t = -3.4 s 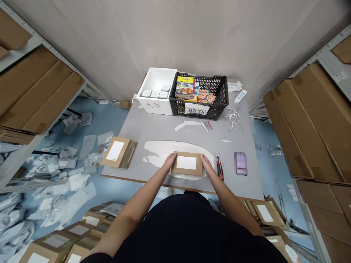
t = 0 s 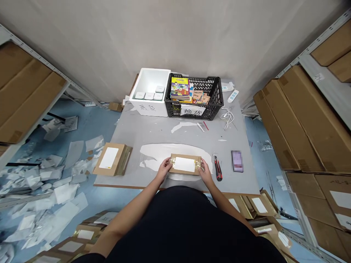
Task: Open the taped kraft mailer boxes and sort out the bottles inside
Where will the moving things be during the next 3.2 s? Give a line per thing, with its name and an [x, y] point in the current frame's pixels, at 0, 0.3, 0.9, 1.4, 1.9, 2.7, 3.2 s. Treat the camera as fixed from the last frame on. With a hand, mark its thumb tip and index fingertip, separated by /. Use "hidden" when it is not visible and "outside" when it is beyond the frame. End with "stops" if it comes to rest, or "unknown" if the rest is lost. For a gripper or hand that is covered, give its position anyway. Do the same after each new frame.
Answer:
taped kraft mailer box with white label: [185, 164] [185, 164] [185, 159] [199, 164] [188, 160] [187, 159] [189, 162]
right hand: [199, 167]/[201, 159] [195, 170]/[191, 163] [199, 163]/[198, 156] [215, 165]/[213, 162] [201, 166]/[196, 160] [194, 166]/[191, 159] [205, 163]/[202, 161]

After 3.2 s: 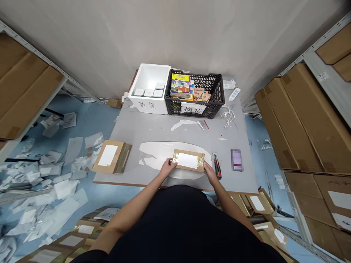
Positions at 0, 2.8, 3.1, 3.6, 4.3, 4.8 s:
red and black utility knife: [217, 167] [217, 167] [217, 167] [217, 167] [220, 166] [191, 160]
left hand: [177, 163]/[175, 159] [172, 164]/[169, 160] [173, 164]/[169, 158] [174, 167]/[172, 159] [175, 172]/[179, 167] [177, 175]/[182, 168]

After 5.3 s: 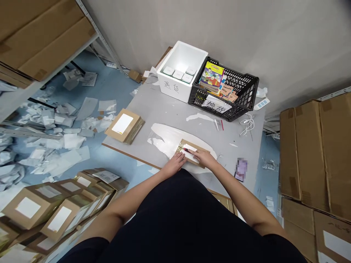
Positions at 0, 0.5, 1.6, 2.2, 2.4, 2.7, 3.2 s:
red and black utility knife: [192, 153] [191, 153] [195, 154] [197, 155] [199, 155] [211, 162] [217, 166]
right hand: [195, 157]/[188, 150] [196, 158]/[188, 150] [201, 159]/[192, 152] [204, 159]/[195, 153] [207, 160]/[196, 154] [220, 166]/[207, 159] [229, 172]/[215, 163]

